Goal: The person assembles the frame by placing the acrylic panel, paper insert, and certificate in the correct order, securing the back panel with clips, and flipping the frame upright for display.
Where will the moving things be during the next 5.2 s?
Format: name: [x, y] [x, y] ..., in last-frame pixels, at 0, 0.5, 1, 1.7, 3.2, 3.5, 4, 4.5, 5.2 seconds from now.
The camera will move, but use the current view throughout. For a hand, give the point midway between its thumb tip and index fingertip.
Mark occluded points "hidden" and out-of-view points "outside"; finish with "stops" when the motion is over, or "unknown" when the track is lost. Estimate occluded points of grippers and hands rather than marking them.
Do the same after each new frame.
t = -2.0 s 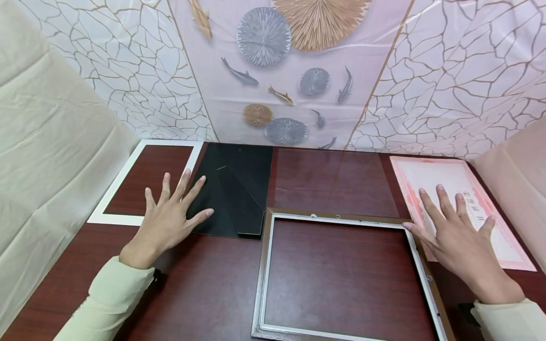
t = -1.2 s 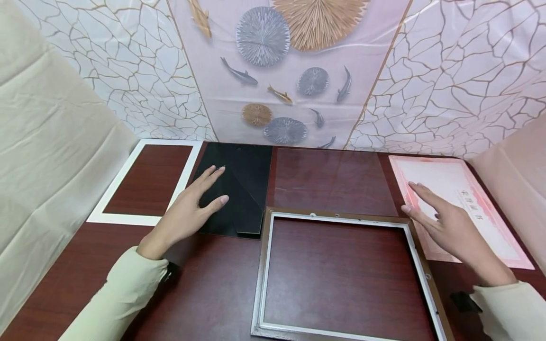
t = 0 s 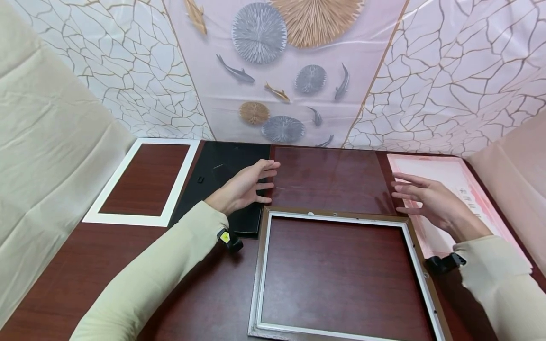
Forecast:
clear acrylic panel: [330, 180] [330, 180] [331, 178] [333, 176] [337, 200] [343, 216] [344, 246] [342, 272] [343, 274]
left hand: [281, 164] [280, 164] [282, 168] [283, 176] [283, 191] [279, 208] [271, 238] [275, 276] [275, 275]
right hand: [398, 181] [399, 180] [400, 182] [400, 184] [411, 194] [415, 206] [420, 233] [421, 257] [421, 261]

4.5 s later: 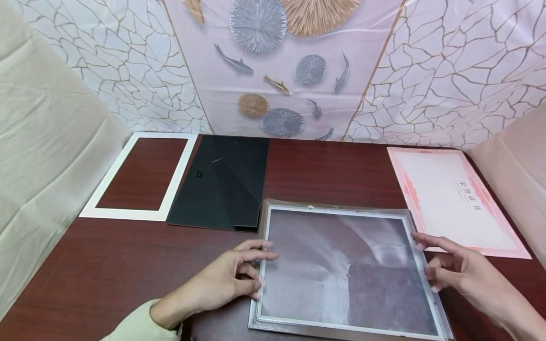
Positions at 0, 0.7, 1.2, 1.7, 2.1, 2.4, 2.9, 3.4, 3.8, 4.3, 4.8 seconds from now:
clear acrylic panel: [343, 265] [343, 267] [342, 266] [342, 267] [341, 266] [341, 266] [340, 262] [341, 230] [340, 211] [337, 202] [338, 199]
brown wooden picture frame: [341, 267] [341, 267] [341, 267] [341, 267] [341, 267] [341, 267] [340, 263] [341, 231] [340, 212] [337, 203] [338, 200]
left hand: [275, 270] [275, 269] [279, 268] [279, 269] [279, 279] [281, 291] [279, 290] [279, 256] [277, 235] [269, 223] [210, 198]
right hand: [422, 250] [422, 255] [416, 254] [417, 257] [405, 269] [385, 289] [381, 302] [382, 263] [376, 238] [374, 229] [375, 226]

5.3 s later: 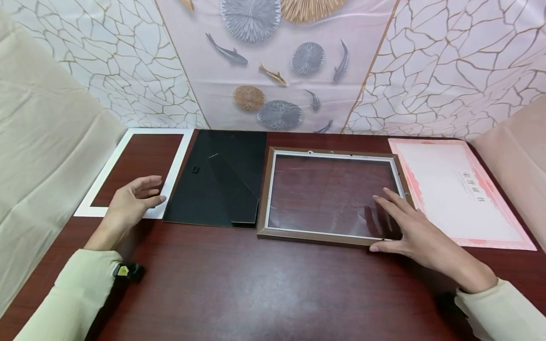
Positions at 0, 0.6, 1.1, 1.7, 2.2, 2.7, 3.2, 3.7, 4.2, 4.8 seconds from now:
white paper mat insert: [138, 170] [138, 170] [138, 171] [138, 171] [137, 171] [135, 170] [130, 167] [135, 170] [227, 177] [309, 187]
left hand: [172, 186] [175, 186] [174, 187] [175, 186] [171, 184] [168, 182] [164, 189] [168, 205] [223, 222] [291, 227]
right hand: [376, 221] [376, 221] [376, 222] [377, 221] [377, 221] [379, 221] [381, 222] [383, 222] [395, 223] [400, 221]

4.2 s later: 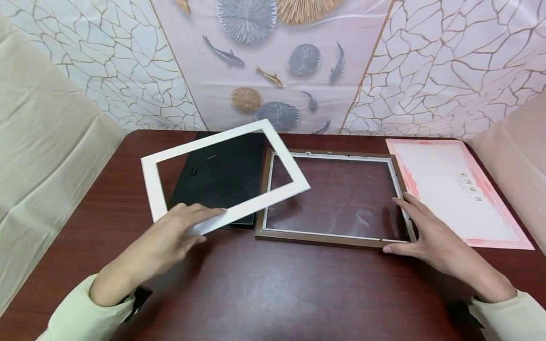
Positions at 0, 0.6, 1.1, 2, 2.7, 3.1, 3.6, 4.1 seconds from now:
white paper mat insert: [224, 178] [306, 188] [328, 190] [336, 194] stops
left hand: [221, 224] [288, 228] [311, 228] [318, 228] [316, 228] [292, 233] [271, 226] [272, 224]
right hand: [392, 223] [398, 221] [399, 222] [398, 223] [398, 222] [398, 223] [398, 223] [410, 217]

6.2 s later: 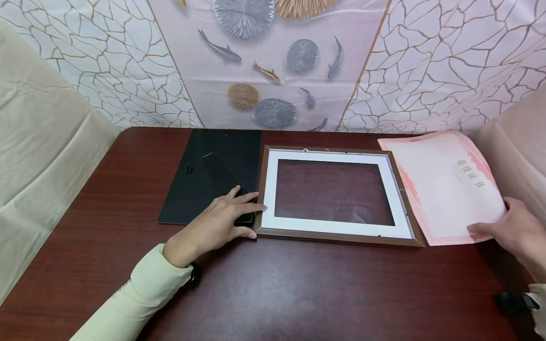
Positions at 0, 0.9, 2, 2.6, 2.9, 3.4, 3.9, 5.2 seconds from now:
pink-bordered certificate: [446, 188] [469, 185] hidden [346, 192] [340, 193] [334, 193] stops
right hand: [491, 215] [505, 217] unknown

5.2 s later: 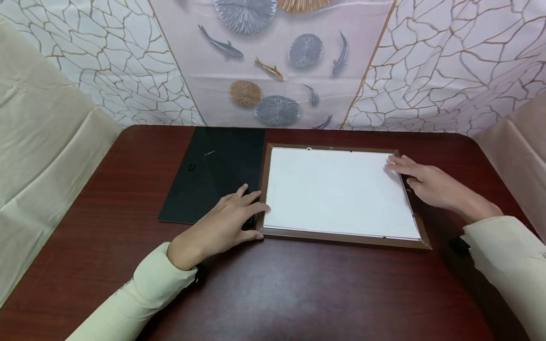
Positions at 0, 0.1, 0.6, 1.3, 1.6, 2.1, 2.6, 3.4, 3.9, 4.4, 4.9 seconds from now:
brown wooden picture frame: [338, 193] [338, 193] [341, 195] [352, 200] [350, 201] [347, 201] [333, 200] [328, 198] [324, 194] stops
pink-bordered certificate: [336, 191] [336, 191] [340, 194] [352, 199] [349, 199] [347, 200] [333, 198] [328, 196] [324, 192] stops
left hand: [271, 223] [272, 223] [270, 208] [283, 194] [325, 229] [325, 234] [299, 217] [307, 246] [292, 236] [269, 221] [201, 202]
right hand: [399, 172] [400, 170] [411, 184] [423, 214] [403, 194] [400, 188] [394, 217] [370, 246] [362, 241] [366, 237] [367, 236]

